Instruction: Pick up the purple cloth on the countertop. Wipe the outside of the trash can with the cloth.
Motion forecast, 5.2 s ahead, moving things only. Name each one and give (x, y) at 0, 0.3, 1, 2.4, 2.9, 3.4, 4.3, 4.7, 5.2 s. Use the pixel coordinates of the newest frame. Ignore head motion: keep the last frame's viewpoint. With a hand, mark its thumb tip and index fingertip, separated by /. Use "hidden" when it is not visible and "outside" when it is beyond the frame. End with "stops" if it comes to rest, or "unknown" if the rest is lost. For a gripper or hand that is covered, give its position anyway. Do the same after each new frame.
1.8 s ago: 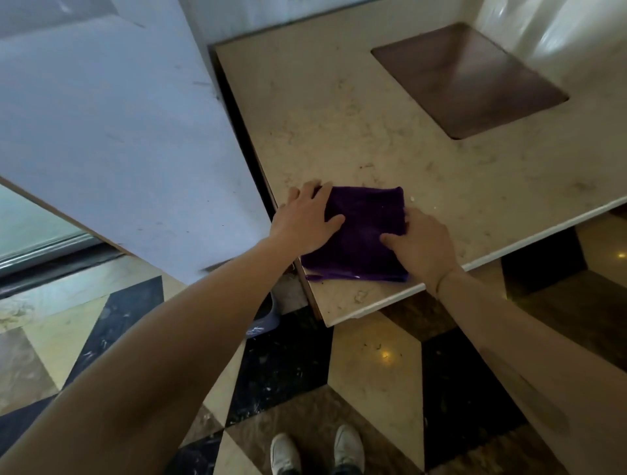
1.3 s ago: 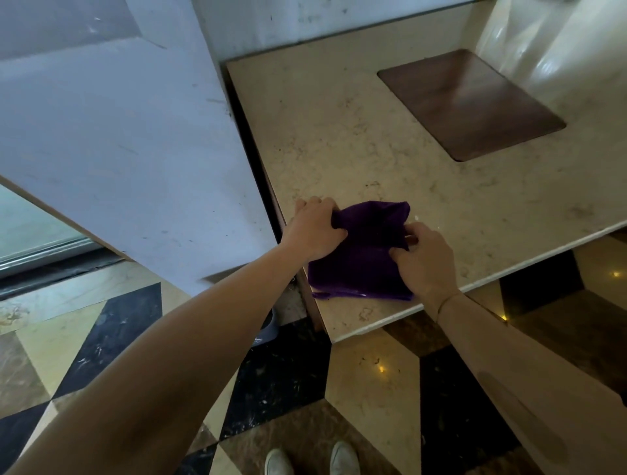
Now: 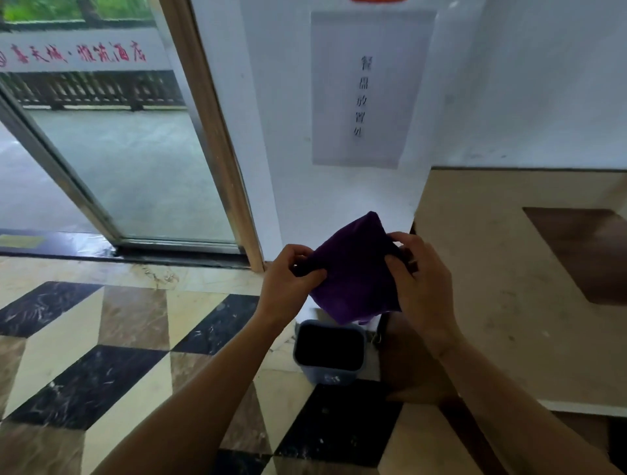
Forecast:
purple cloth: (356, 270) (328, 308) (346, 381) (329, 379) (325, 376) (330, 376) (338, 409) (322, 386) (345, 381)
dark gray plastic trash can: (330, 353) (330, 353) (330, 353) (328, 396) (328, 393) (320, 390) (316, 390) (326, 396) (321, 395)
left hand: (323, 274)/(317, 257) (303, 318)/(300, 307) (335, 397)/(332, 392) (308, 370)/(305, 382) (303, 372)/(301, 382) (296, 370)/(297, 380) (296, 368)/(294, 380) (305, 378)/(303, 388) (296, 385)/(290, 396)
right hand: (392, 254)/(386, 236) (352, 305)/(352, 296) (355, 379)/(357, 376) (311, 385)/(314, 379) (302, 380)/(306, 363) (311, 379)/(320, 360) (326, 414)/(331, 404) (310, 391)/(314, 377) (342, 380)/(350, 373)

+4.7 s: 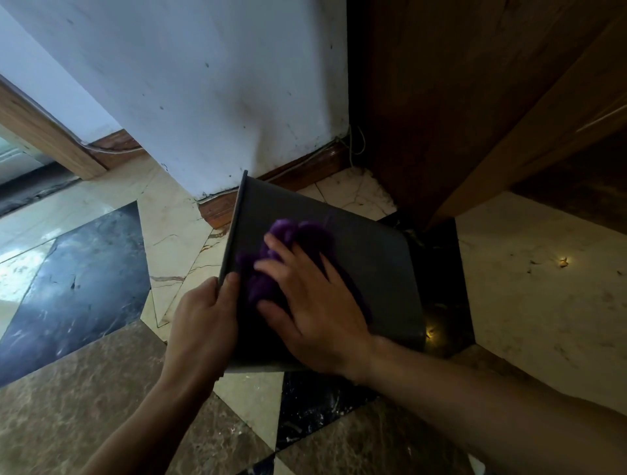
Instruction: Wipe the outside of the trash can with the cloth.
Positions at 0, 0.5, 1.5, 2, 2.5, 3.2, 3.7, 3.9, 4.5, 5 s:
purple cloth: (292, 262) (343, 232) (374, 225) (370, 229) (237, 223) (270, 220) (378, 216) (398, 211) (282, 228) (383, 220)
dark gray plastic trash can: (318, 284) (304, 291) (293, 285) (270, 269) (300, 277) (299, 255) (299, 265) (310, 270) (284, 267) (274, 274)
left hand: (234, 268)/(247, 298) (220, 301)/(223, 338) (220, 160)/(224, 182) (157, 220)/(179, 241) (195, 234)/(207, 229) (183, 245)/(206, 238) (183, 247)/(207, 244) (196, 258)/(218, 254) (179, 248)/(195, 243) (137, 260)/(161, 251)
right hand: (265, 291)/(262, 254) (337, 230)/(344, 212) (373, 222)/(376, 206) (368, 236)/(376, 213) (240, 221)/(240, 179) (263, 230)/(258, 187) (380, 200)/(371, 201) (417, 195)/(410, 200) (272, 237)/(277, 193) (392, 213)/(391, 220)

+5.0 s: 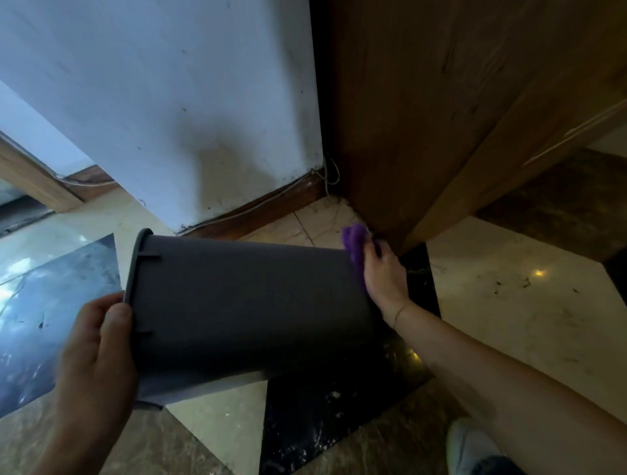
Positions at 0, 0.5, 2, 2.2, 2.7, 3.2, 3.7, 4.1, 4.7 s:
purple cloth: (357, 251) (334, 230) (333, 262) (336, 256) (336, 282) (205, 297) (339, 278) (289, 258) (282, 267)
dark gray plastic trash can: (250, 311) (240, 295) (227, 287) (235, 274) (251, 305) (276, 308) (257, 310) (256, 316) (245, 324)
left hand: (112, 305)/(137, 294) (175, 198)/(180, 225) (142, 187)/(145, 224) (145, 224)/(163, 251) (183, 256)/(200, 265) (204, 299)/(234, 298) (197, 320)/(211, 332) (220, 273)/(234, 280) (184, 296)/(199, 324)
right hand: (364, 244)/(365, 250) (344, 210)/(338, 215) (344, 233)/(334, 229) (349, 231)/(336, 231) (349, 267)/(337, 266) (214, 313)/(208, 274) (339, 285)/(347, 267) (296, 256)/(293, 254) (284, 267)/(290, 264)

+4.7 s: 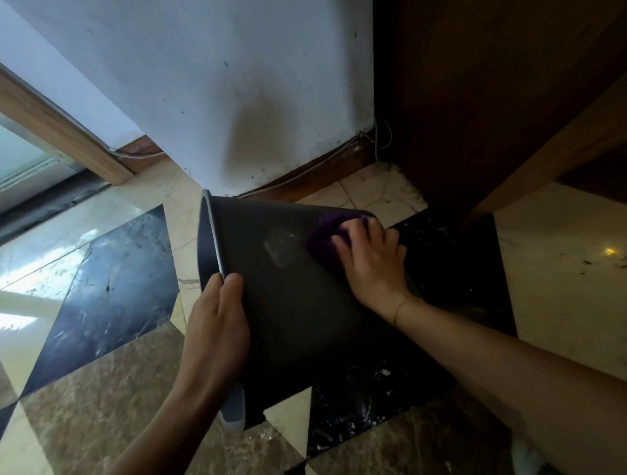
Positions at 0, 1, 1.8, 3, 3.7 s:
purple cloth: (333, 238) (303, 215) (281, 231) (342, 216) (348, 293)
dark gray plastic trash can: (299, 299) (298, 306) (301, 319) (305, 307) (316, 278)
left hand: (235, 267)/(252, 297) (236, 259)/(264, 305) (227, 270)/(264, 303) (210, 269)/(256, 295) (254, 170)/(269, 213)
right hand: (337, 239)/(342, 235) (308, 214)/(310, 211) (281, 232)/(285, 223) (343, 215)/(345, 205) (332, 313)/(328, 277)

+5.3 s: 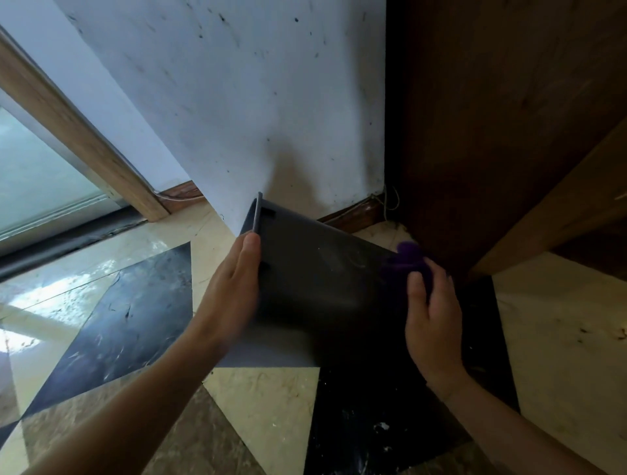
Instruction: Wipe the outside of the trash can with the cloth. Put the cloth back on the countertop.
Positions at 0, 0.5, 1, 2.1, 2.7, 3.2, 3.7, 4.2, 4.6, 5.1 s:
purple cloth: (404, 276) (299, 250) (404, 260) (419, 280) (396, 340) (433, 270) (443, 262) (450, 275) (450, 210) hidden
dark gray plastic trash can: (318, 292) (318, 291) (317, 291) (330, 323) (274, 347) (310, 305) (326, 254) (331, 252) (334, 236) (334, 236)
right hand: (410, 268)/(403, 249) (300, 243)/(304, 208) (406, 247)/(402, 245) (421, 271)/(412, 272) (393, 347)/(386, 334) (394, 210)/(387, 225) (401, 205)/(408, 220) (413, 214)/(421, 233) (455, 110)/(437, 120) unknown

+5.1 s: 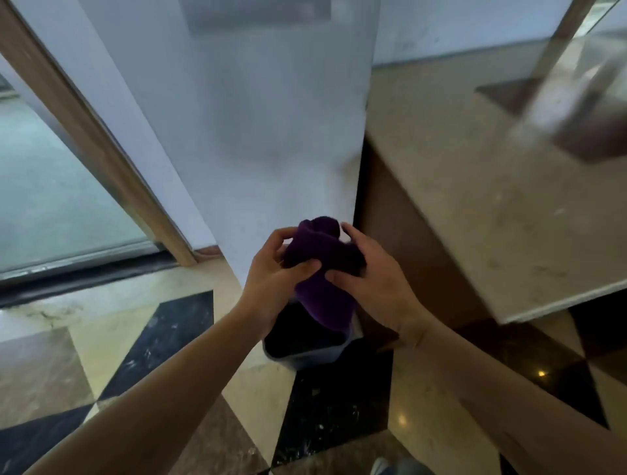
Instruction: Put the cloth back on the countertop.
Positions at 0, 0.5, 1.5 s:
purple cloth: (323, 269) (547, 83) outside
left hand: (318, 269)/(309, 237) (561, 23)/outside outside
right hand: (325, 273)/(338, 227) outside outside

